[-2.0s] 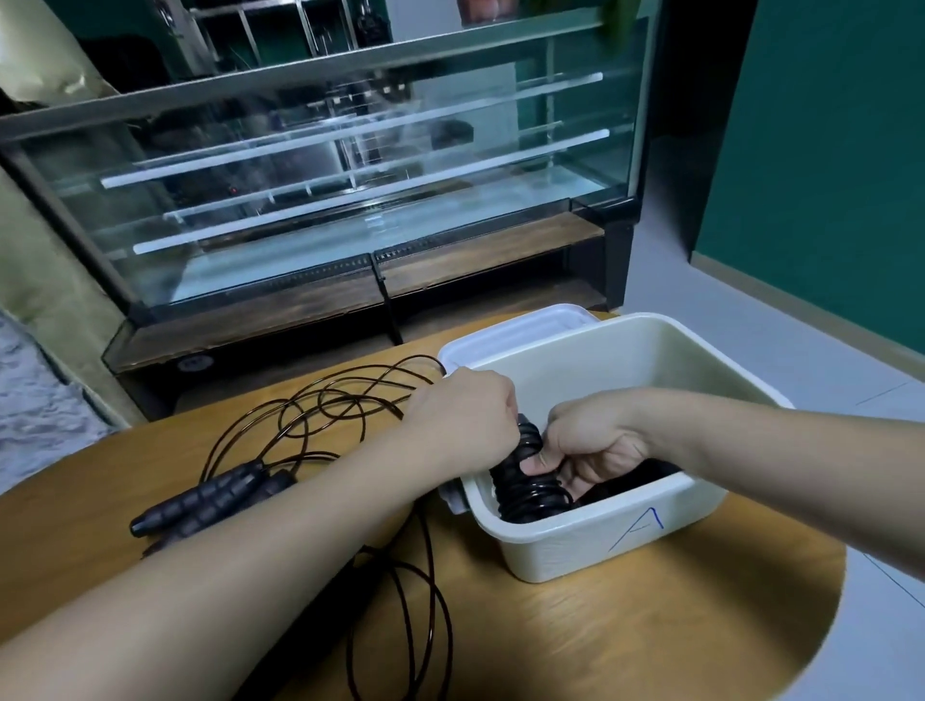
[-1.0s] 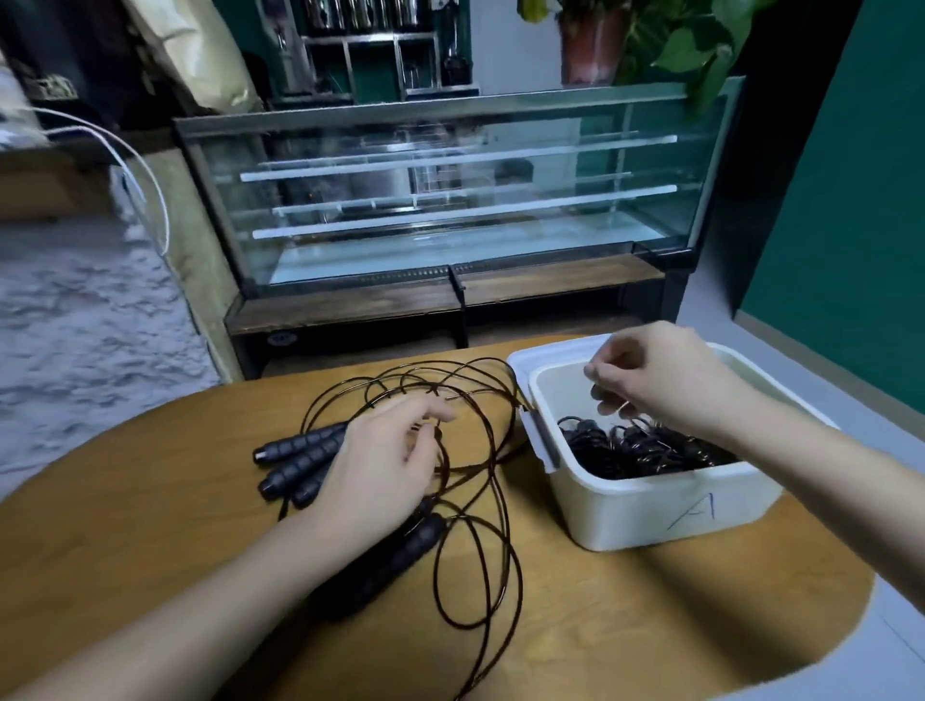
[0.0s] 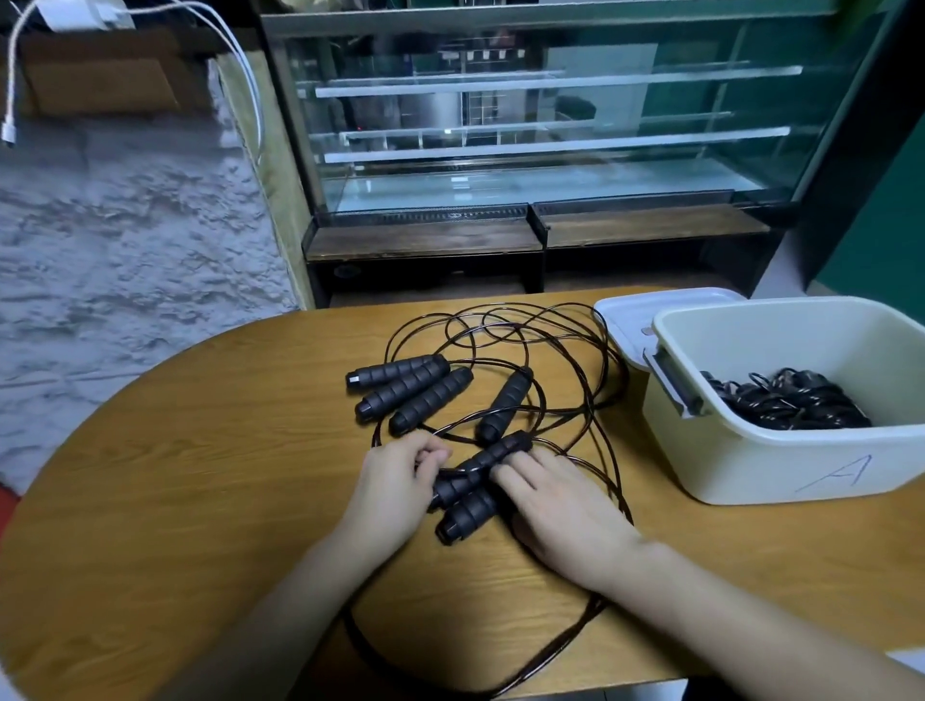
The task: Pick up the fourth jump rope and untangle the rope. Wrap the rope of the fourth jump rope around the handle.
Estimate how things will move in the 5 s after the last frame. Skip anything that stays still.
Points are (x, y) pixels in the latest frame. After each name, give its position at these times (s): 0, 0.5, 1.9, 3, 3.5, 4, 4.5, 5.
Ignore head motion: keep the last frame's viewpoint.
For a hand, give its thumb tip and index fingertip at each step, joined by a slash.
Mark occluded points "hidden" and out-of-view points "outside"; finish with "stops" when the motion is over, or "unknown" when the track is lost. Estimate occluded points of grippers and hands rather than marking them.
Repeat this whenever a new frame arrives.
black jump rope with foam handles (fourth): (478, 487) (466, 495) (730, 700) (838, 647) (732, 593) outside outside (852, 378)
left hand: (441, 447)/(452, 450) (441, 442)/(440, 433) unknown
right hand: (520, 523)/(495, 477) (494, 495)/(454, 445) outside unknown

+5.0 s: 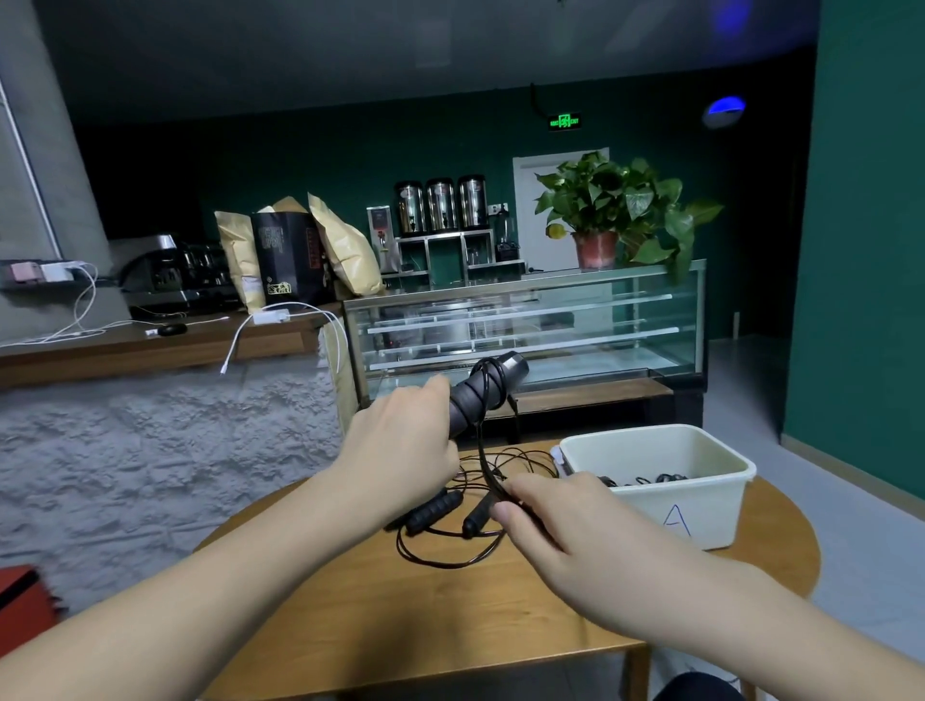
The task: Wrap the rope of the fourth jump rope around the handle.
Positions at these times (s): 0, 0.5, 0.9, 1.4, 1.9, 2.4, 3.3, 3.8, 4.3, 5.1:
black jump rope with foam handles (fourth): (468, 403) (483, 422) (472, 446) (478, 429) (468, 442) (486, 437) (514, 465) (503, 392) (514, 423) (528, 469)
left hand: (438, 422)/(441, 401) (452, 447)/(454, 421) (460, 472)/(447, 423) (452, 470)/(452, 453) (443, 471)/(445, 437) (463, 466)/(457, 436) (472, 485)/(496, 429) (466, 413)/(467, 370) (459, 448)/(473, 420) (501, 490)/(499, 434)
right hand: (491, 499)/(508, 528) (484, 476)/(486, 514) (534, 420)/(546, 458) (474, 491)/(484, 526) (532, 416)/(535, 448) (486, 497)/(518, 521) (519, 448)/(522, 462) (502, 468)/(514, 489) (517, 465)/(543, 485) (533, 458)/(539, 486)

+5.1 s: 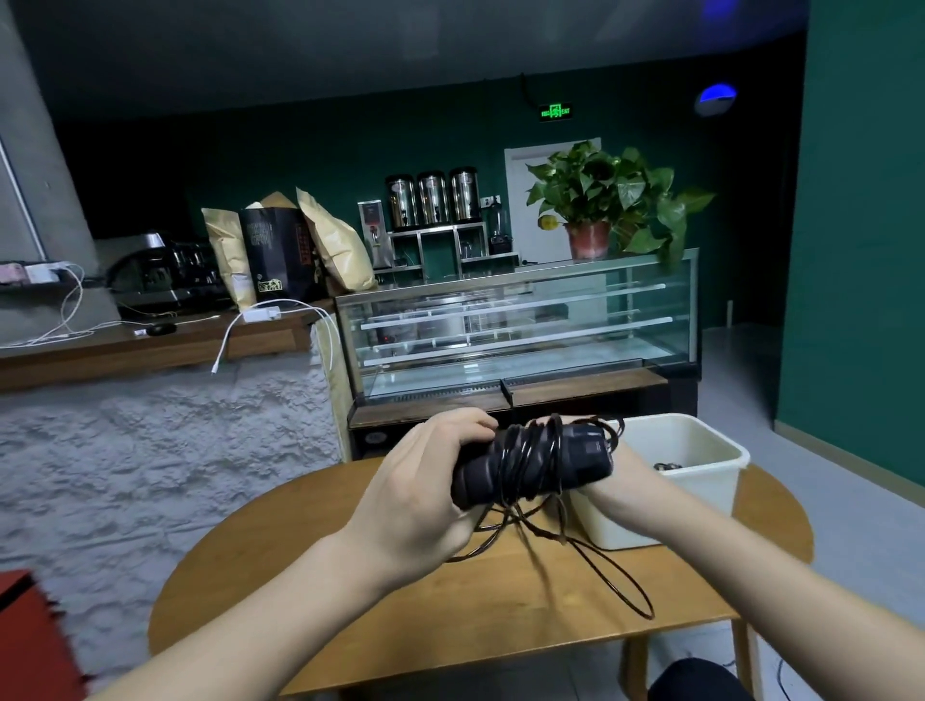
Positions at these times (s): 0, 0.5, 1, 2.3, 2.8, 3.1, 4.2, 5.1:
black jump rope with foam handles (fourth): (520, 463) (496, 465) (521, 522) (506, 581) (504, 491) (480, 455) (508, 526) (486, 412)
left hand: (493, 484)/(490, 428) (477, 505)/(473, 460) (472, 575)/(489, 531) (453, 586)/(480, 569) (474, 523)/(493, 452) (455, 497)/(464, 445) (466, 523)/(488, 481) (484, 454)/(474, 415)
right hand: (526, 451)/(532, 479) (515, 550)/(496, 549) (516, 597)/(538, 612) (499, 511)/(520, 499) (493, 553)/(498, 540) (504, 553)/(510, 566) (489, 507)/(529, 478) (520, 517)/(516, 552)

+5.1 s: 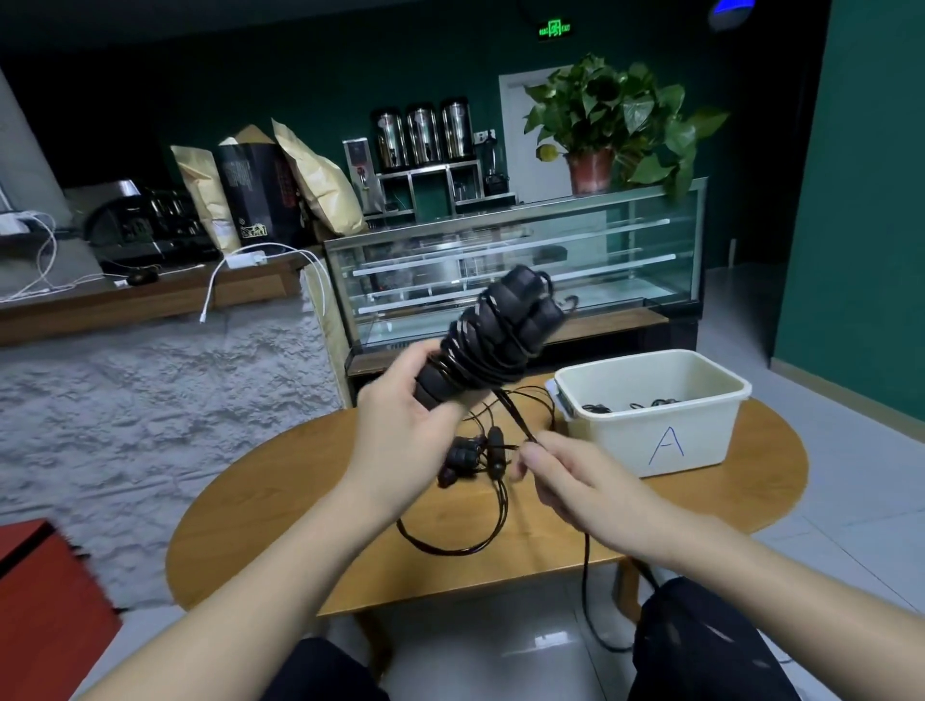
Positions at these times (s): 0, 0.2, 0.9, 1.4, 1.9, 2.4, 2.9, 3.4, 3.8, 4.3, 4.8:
black jump rope with foam handles (fourth): (484, 344) (451, 349) (543, 475) (587, 465) (527, 431) (557, 504) (519, 433) (510, 463) (496, 479) (504, 489) (498, 487)
left hand: (483, 386)/(471, 346) (439, 389)/(434, 346) (494, 490)/(529, 404) (565, 515)/(534, 435) (505, 428)/(493, 408) (493, 436)/(516, 447) (474, 457)/(508, 465) (519, 467)/(507, 444) (476, 454)/(520, 463) (500, 458)/(518, 465) (538, 496)/(516, 467)
right hand: (521, 449)/(517, 483) (512, 487)/(508, 518) (509, 429)/(508, 416) (563, 459)/(565, 476) (522, 517)/(531, 525) (525, 471)/(506, 451) (523, 502)/(504, 465) (503, 499)/(508, 505) (559, 460)/(546, 457) (530, 468)/(510, 461) (516, 464)/(498, 450)

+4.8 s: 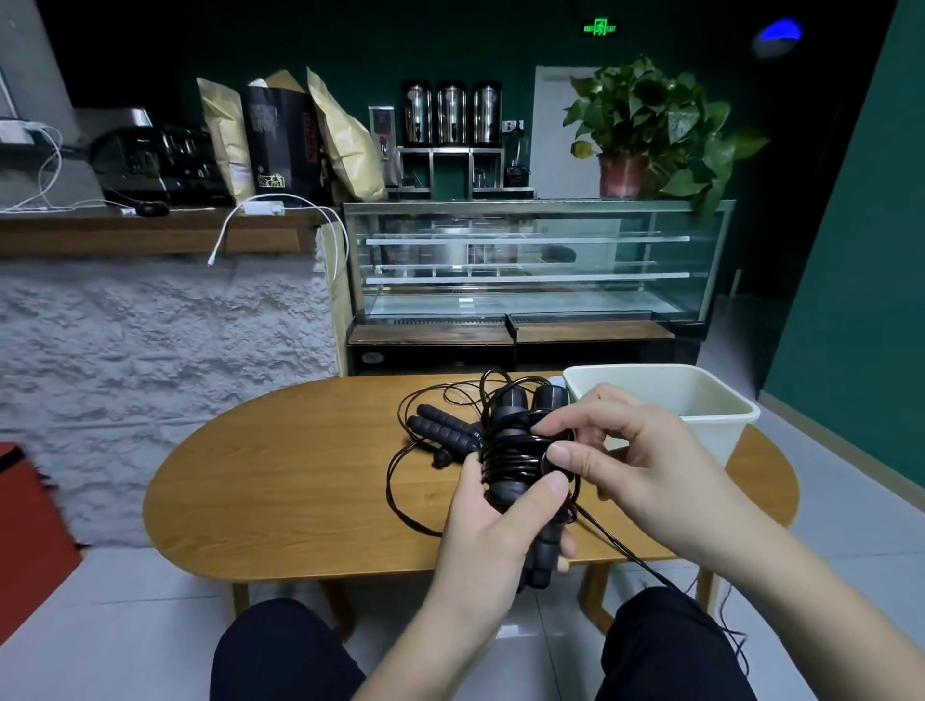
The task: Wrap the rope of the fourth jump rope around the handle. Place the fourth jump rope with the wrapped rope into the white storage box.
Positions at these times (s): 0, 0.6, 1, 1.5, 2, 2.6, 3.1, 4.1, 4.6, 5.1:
black jump rope with foam handles (fourth): (526, 470) (527, 474) (527, 472) (519, 466) (533, 469) (526, 470) (512, 428) (687, 394) (691, 418) (683, 412)
left hand: (571, 484)/(542, 453) (563, 482)/(537, 463) (550, 461)/(539, 459) (544, 442)/(531, 452) (561, 470)/(544, 452) (553, 470)/(553, 449) (505, 408)/(538, 413) (679, 385)/(673, 387) (697, 404)/(670, 421) (514, 373)/(523, 364)
right hand: (549, 449)/(533, 432) (555, 460)/(550, 444) (552, 454)/(557, 437) (546, 447)/(548, 435) (563, 449)/(552, 453) (562, 439)/(573, 437) (547, 366)/(547, 374) (680, 375)/(702, 385) (714, 397)/(707, 403) (610, 353)/(616, 372)

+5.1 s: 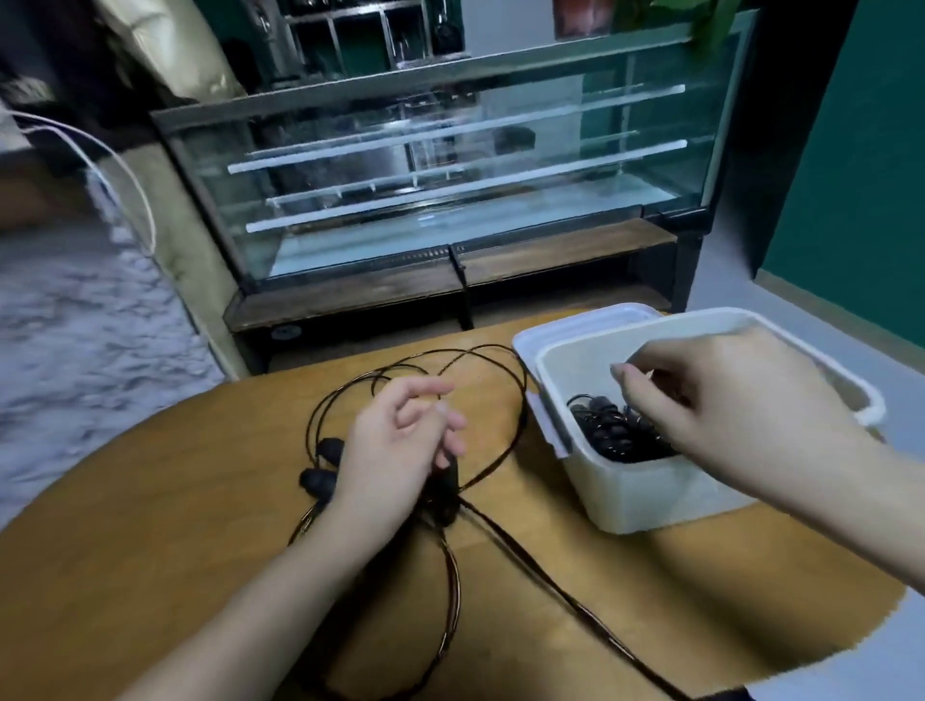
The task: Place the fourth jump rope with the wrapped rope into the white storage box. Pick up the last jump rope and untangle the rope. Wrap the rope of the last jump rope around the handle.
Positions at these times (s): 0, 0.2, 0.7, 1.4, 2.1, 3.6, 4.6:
black jump rope with foam handles (last): (330, 471) (330, 471) (377, 495) (256, 503) hidden hidden hidden
left hand: (441, 409)/(454, 390) (303, 484)/(311, 460) (353, 513)/(378, 430) (266, 554)/(241, 511) unknown
right hand: (619, 370)/(634, 402) (445, 471)/(469, 482) (382, 525)/(395, 458) (293, 519)/(298, 459) unknown

